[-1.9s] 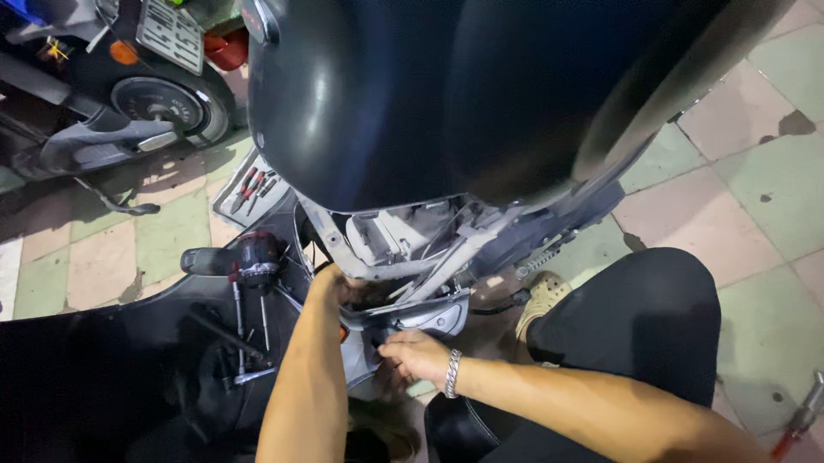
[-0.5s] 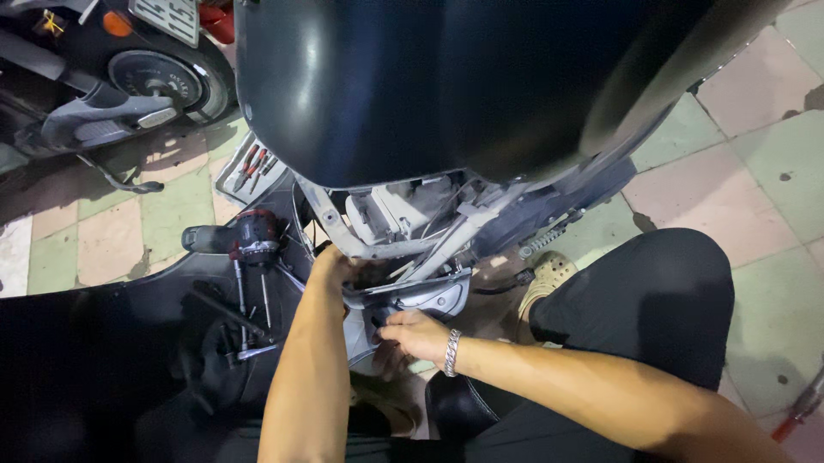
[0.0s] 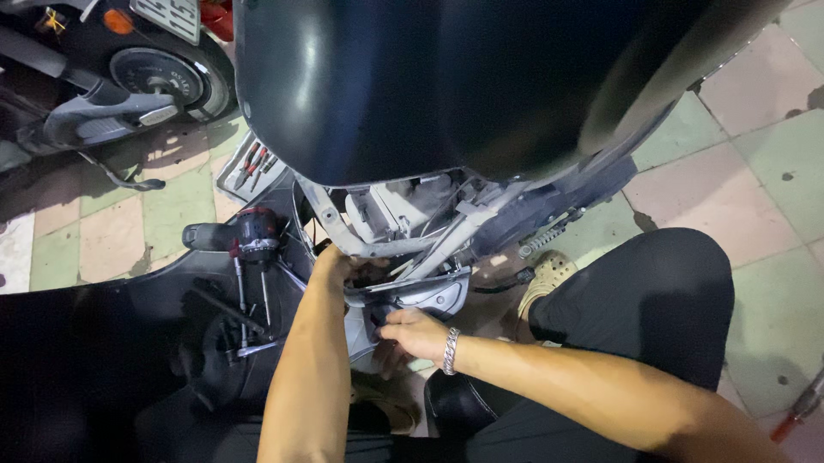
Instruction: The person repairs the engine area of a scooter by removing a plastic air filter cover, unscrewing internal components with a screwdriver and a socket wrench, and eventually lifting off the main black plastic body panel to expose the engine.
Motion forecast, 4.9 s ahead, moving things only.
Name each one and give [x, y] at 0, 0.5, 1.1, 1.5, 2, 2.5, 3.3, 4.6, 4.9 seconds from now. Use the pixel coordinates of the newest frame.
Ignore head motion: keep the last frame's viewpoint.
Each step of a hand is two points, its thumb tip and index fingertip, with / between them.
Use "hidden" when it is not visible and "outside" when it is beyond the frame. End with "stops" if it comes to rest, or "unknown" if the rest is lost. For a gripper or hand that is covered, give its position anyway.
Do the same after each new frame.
small silver bolt: hidden hidden hidden hidden hidden hidden hidden [311, 279] [319, 254]
left hand: [377, 248]/[382, 252] [390, 252]/[384, 257] [382, 251]/[382, 246] [243, 267]/[232, 262] [264, 288]/[251, 285] [352, 182]/[355, 184] [390, 196]/[393, 196] [311, 287]/[305, 275] [319, 262]/[309, 251]
right hand: [384, 334]/[379, 342] [379, 338]/[374, 345] [380, 325]/[378, 319] [369, 329]/[369, 333] [334, 335]/[336, 328] [352, 318]/[350, 302] [359, 338]/[347, 321] [365, 293]/[361, 285] [362, 275]/[356, 261]

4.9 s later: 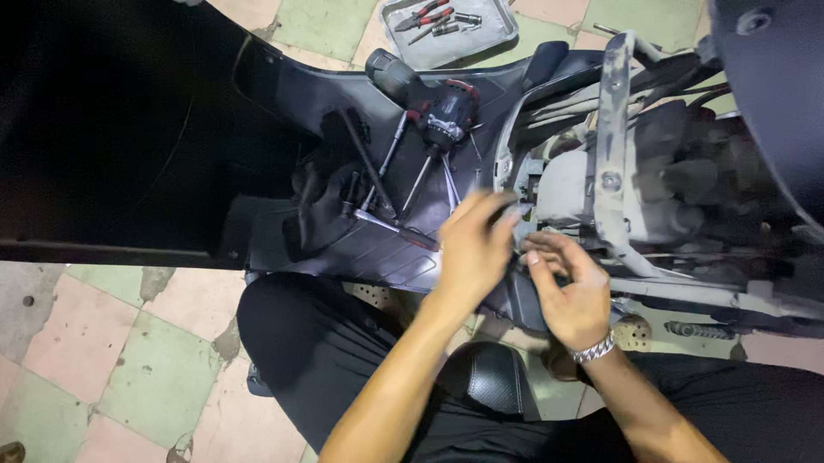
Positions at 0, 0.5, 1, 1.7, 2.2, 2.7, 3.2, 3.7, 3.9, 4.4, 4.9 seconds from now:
black socket: [352, 189] [352, 189] [352, 189] [352, 189] [352, 189] [352, 189] [352, 189] [352, 189] [352, 189] [424, 196] [520, 206]
left hand: [511, 218]/[508, 198] [532, 155]/[522, 158] [515, 175]/[509, 174] [512, 179]/[507, 186] [519, 174]/[520, 181] [529, 171]/[536, 176] [526, 167]/[535, 172] [537, 167]/[543, 174] [542, 194]/[534, 190] [362, 189]/[351, 180] [524, 209]/[523, 196]
right hand: [532, 258]/[531, 238] [526, 268]/[528, 246] [519, 289]/[521, 266] [522, 291]/[523, 264] [526, 292]/[524, 265] [524, 306]/[520, 272] [521, 296]/[517, 272] [501, 306]/[498, 274] [498, 296]/[497, 281] [494, 291]/[491, 279] [517, 268]/[510, 253]

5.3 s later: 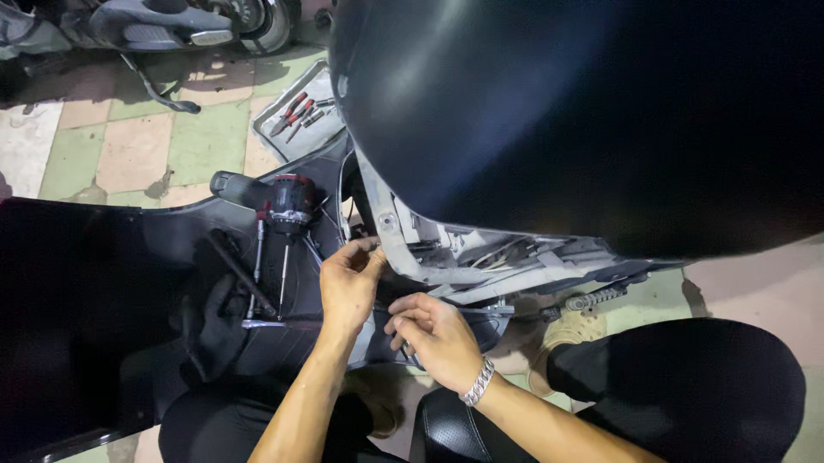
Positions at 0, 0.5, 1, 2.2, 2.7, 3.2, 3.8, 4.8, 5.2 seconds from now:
black socket: [368, 252] hidden hidden hidden hidden hidden hidden hidden [379, 266]
left hand: [387, 250]/[384, 244] [399, 255]/[395, 245] [382, 254]/[385, 266] [405, 278]/[405, 258] [392, 275]/[391, 258] [387, 256]/[391, 245] [396, 265]/[391, 252] [398, 254]/[395, 256] [396, 271]/[386, 260]
right hand: [399, 323]/[393, 315] [418, 272]/[406, 271] [408, 257]/[402, 263] [405, 255]/[398, 270] [405, 253]/[395, 259] [411, 254]/[409, 250] [410, 249]/[406, 257] [402, 290]/[395, 291] [365, 388]/[364, 378]

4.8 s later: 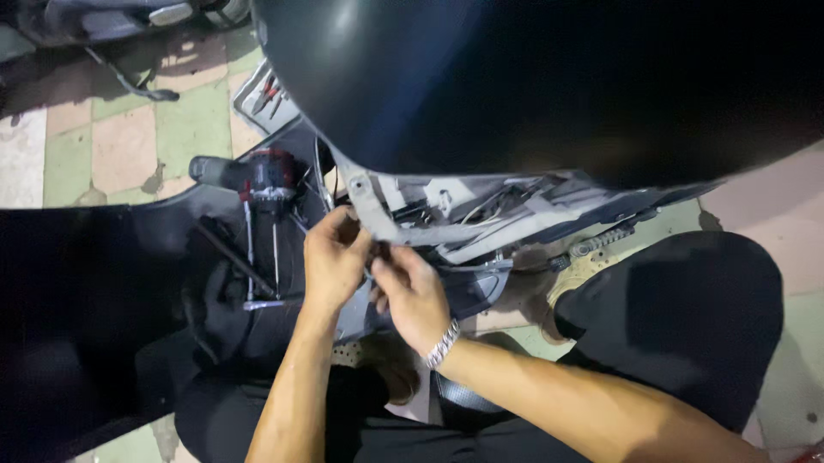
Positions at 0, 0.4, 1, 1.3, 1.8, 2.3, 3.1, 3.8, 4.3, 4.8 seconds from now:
left hand: [369, 223]/[367, 226] [373, 241]/[361, 231] [373, 244]/[361, 241] [374, 246]/[360, 238] [375, 251]/[370, 238] [379, 237]/[381, 225] [384, 232]/[392, 219] [380, 235]/[385, 224] stops
right hand: [379, 258]/[374, 261] [359, 360]/[358, 351] [362, 362]/[361, 354] [363, 366]/[359, 355] [358, 376]/[356, 360] [362, 357]/[355, 345] [374, 341]/[374, 329] [375, 341]/[365, 328] [374, 343]/[364, 329] [379, 343]/[381, 336]

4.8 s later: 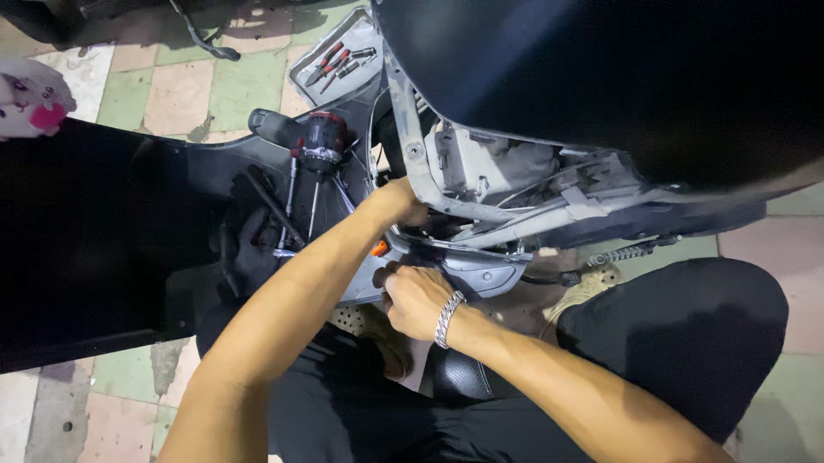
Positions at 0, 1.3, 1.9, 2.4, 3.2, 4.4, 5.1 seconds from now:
left hand: [416, 212]/[421, 205] [409, 215]/[417, 210] [420, 209]/[422, 207] [418, 210]/[421, 206] [398, 194]/[397, 179] [400, 127]/[408, 123] [397, 125]/[397, 121]
right hand: [398, 302]/[400, 297] [401, 303]/[405, 300] [398, 301]/[389, 291] [401, 301]/[400, 298] [400, 284]/[398, 275] [394, 161]/[412, 132] [407, 167]/[413, 161]

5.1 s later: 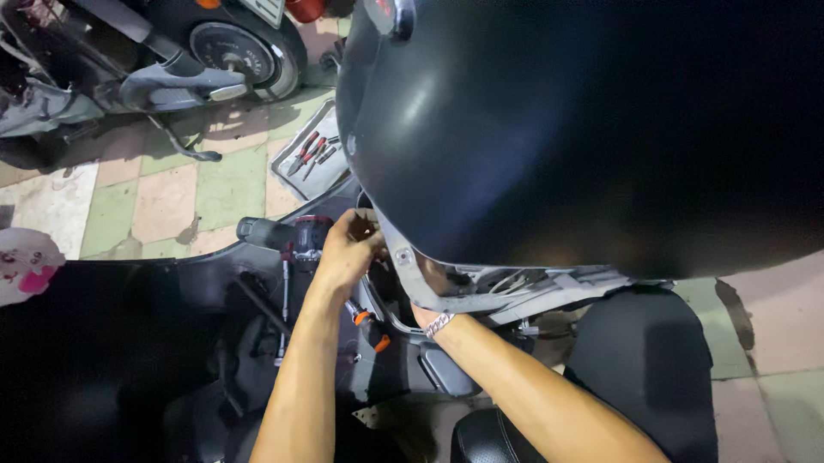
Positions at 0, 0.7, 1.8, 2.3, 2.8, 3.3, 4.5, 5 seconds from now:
left hand: [383, 228]/[382, 223] [388, 233]/[387, 226] [389, 231]/[389, 229] [386, 228]/[388, 226] [390, 229]/[393, 234] [390, 229]/[390, 221] [394, 217]/[389, 213] [401, 236]/[402, 223]
right hand: [398, 254]/[403, 244] [400, 244]/[393, 240] [387, 254]/[390, 226] [428, 259]/[404, 227] [422, 259]/[403, 230] [415, 249]/[397, 230] [394, 273]/[402, 243] [399, 352]/[392, 316]

